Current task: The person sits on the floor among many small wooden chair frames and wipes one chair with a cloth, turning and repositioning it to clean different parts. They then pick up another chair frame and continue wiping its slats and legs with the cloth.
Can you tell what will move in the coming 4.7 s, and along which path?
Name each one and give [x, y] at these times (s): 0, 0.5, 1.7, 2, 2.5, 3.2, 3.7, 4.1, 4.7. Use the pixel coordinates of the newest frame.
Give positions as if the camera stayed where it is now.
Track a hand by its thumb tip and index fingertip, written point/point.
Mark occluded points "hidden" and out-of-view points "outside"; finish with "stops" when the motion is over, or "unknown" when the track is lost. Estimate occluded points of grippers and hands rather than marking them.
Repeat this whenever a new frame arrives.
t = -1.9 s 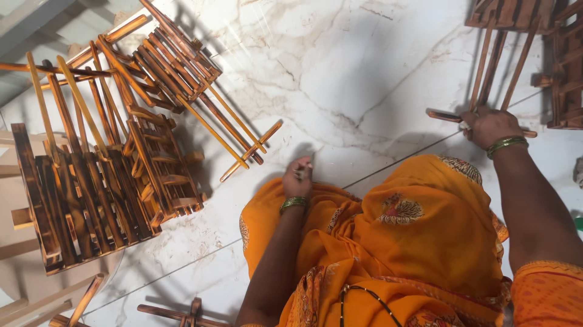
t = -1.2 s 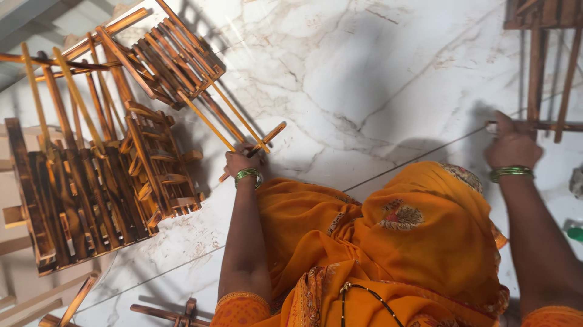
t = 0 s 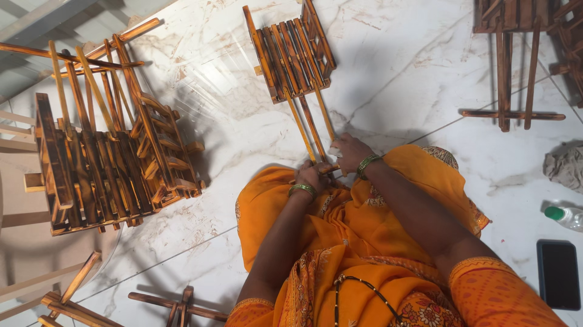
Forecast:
small glossy wooden slatted frame with yellow poles: [299, 89] [308, 89] [320, 78] stops
small off-white wiping cloth: [335, 152] [332, 151] [334, 156] [334, 167] [332, 163] [318, 170] [324, 164] [321, 164] [335, 145]
left hand: [329, 180]/[329, 166] [331, 183]/[333, 167] [319, 186]/[311, 168] [320, 189]/[311, 176] [320, 188]/[317, 172] [323, 188]/[312, 173] [324, 187]/[310, 166] [323, 188]/[310, 162] [318, 187]/[309, 161]
right hand: [340, 160]/[335, 148] [337, 157]/[333, 144] [343, 156]/[334, 152] [347, 165]/[336, 164] [341, 166]/[335, 158] [330, 169]/[319, 166] [337, 163]/[325, 158] [335, 161]/[324, 161] [355, 158]/[351, 153]

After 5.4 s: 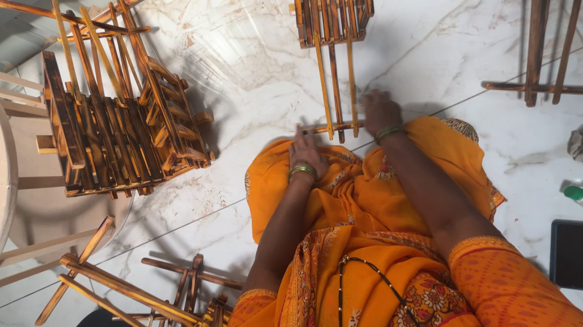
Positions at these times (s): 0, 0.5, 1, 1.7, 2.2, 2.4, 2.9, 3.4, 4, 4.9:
small glossy wooden slatted frame with yellow poles: [332, 42] [329, 43] [332, 44] [333, 38] [329, 46] [327, 45] [325, 44] [321, 49] [319, 55] [321, 58]
small off-white wiping cloth: [363, 98] [327, 126] [327, 128] [332, 123] [312, 135] [296, 141] [362, 110] [350, 129] [352, 124] [335, 128]
left hand: [322, 157]/[310, 129] [300, 130]/[299, 127] [295, 119]/[302, 130] [307, 128]/[313, 124] [293, 135]/[301, 133] [284, 133]/[294, 130] [291, 132]/[291, 123] [276, 134]/[275, 127] [313, 144]/[309, 126] [326, 155]/[320, 135]
right hand: [370, 111]/[363, 102] [334, 135]/[325, 125] [334, 141]/[329, 129] [333, 132]/[332, 119] [321, 138]/[314, 126] [305, 144]/[299, 137] [370, 122]/[363, 103] [348, 142]/[350, 119] [343, 128]/[352, 115] [346, 136]/[329, 118]

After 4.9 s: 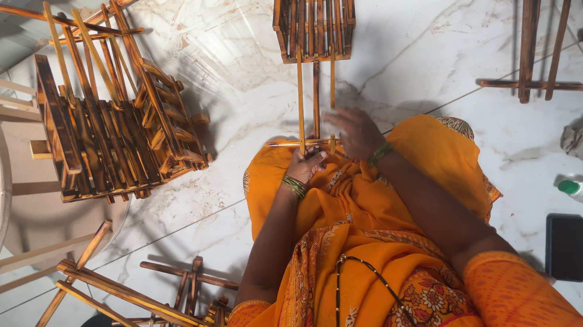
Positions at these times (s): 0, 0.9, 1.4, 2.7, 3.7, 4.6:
small glossy wooden slatted frame with yellow poles: [316, 57] [315, 92] [315, 91] [320, 90] [321, 88] [303, 95]
small off-white wiping cloth: [332, 127] [328, 127] [323, 134] [309, 129] [319, 122] [346, 83]
left hand: [323, 154]/[317, 135] [306, 193]/[301, 174] [309, 187]/[307, 166] [317, 186]/[311, 164] [315, 186]/[309, 166] [264, 187]/[269, 159]
right hand: [343, 135]/[326, 118] [342, 133]/[320, 129] [342, 137]/[322, 134] [316, 137]/[309, 128] [327, 114]/[315, 115] [349, 82]/[335, 70]

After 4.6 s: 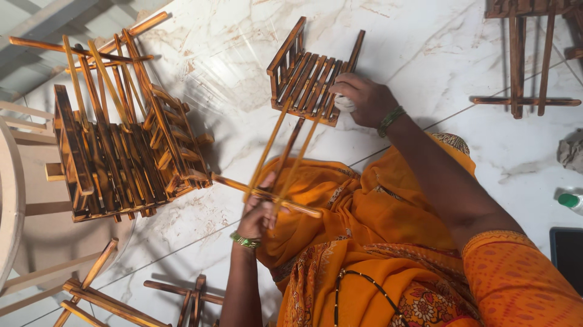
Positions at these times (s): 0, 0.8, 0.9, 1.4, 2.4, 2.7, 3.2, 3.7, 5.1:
small glossy wooden slatted frame with yellow poles: [303, 114] [272, 110] [274, 107] [274, 115] [264, 146] [265, 146] [266, 146] [265, 145] [272, 154]
small off-white wiping cloth: [344, 102] [343, 128] [350, 127] [369, 104] [336, 125] [306, 142] [349, 113] [340, 122] [329, 72]
left hand: [267, 203]/[271, 176] [235, 132]/[213, 115] [280, 123]/[230, 109] [276, 125]/[250, 110] [257, 163]/[246, 163] [257, 162]/[246, 161] [257, 160]/[246, 160] [258, 160]/[247, 159] [269, 170]/[266, 171]
right hand: [348, 101]/[334, 90] [335, 123]/[337, 114] [340, 122]/[337, 111] [365, 106]/[376, 90] [351, 130]/[335, 118] [324, 146]/[307, 135] [360, 125]/[348, 106] [354, 126]/[336, 116] [331, 81]/[316, 70]

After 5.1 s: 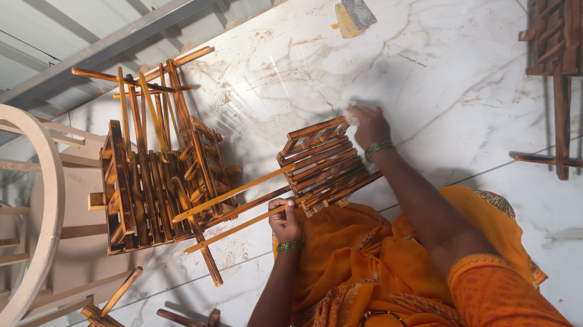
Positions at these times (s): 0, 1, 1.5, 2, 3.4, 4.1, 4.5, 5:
small glossy wooden slatted frame with yellow poles: [295, 185] [298, 182] [296, 177] [294, 176] [298, 175] stops
small off-white wiping cloth: [359, 110] [400, 128] [402, 155] [355, 194] [329, 207] [351, 192] [350, 193] [352, 186]
left hand: [291, 201]/[288, 202] [295, 198]/[290, 199] [291, 193]/[285, 194] [292, 192]/[285, 192] [296, 191]/[291, 191] [300, 192]/[296, 192] stops
right hand: [360, 118]/[345, 107] [398, 138]/[403, 123] [405, 159]/[405, 149] [354, 201]/[363, 192] [339, 217]/[326, 210] [353, 203]/[348, 199] [365, 193]/[352, 191] [363, 190]/[353, 182]

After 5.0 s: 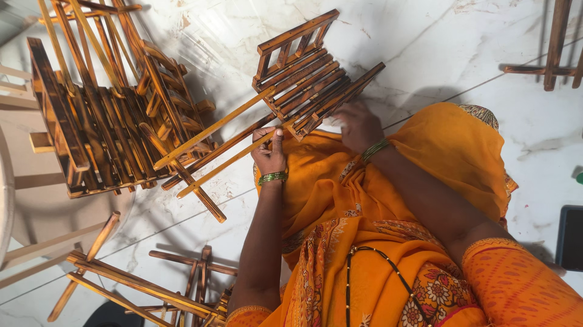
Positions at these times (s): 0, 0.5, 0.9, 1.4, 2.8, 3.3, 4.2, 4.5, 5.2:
small glossy wooden slatted frame with yellow poles: [280, 112] [278, 111] [279, 111] [278, 104] [296, 71] [279, 98] [288, 126] [294, 120] [288, 120]
small off-white wiping cloth: [335, 120] [333, 119] [376, 82] [359, 97] [326, 119] [310, 120] [336, 125] [339, 113] [337, 100]
left hand: [279, 130]/[277, 131] [277, 130]/[272, 131] [278, 131]/[273, 131] [271, 116]/[268, 113] [307, 78]/[282, 56] [291, 103]/[271, 93] [295, 131]/[277, 120] [300, 130]/[283, 116] [296, 129]/[279, 115]
right hand: [347, 123]/[337, 116] [346, 126]/[338, 120] [374, 85]/[374, 74] [367, 112]/[353, 98] [319, 112]/[320, 104] [315, 132]/[312, 118] [335, 125]/[341, 118] [338, 114]/[343, 107] [342, 102]/[341, 92]

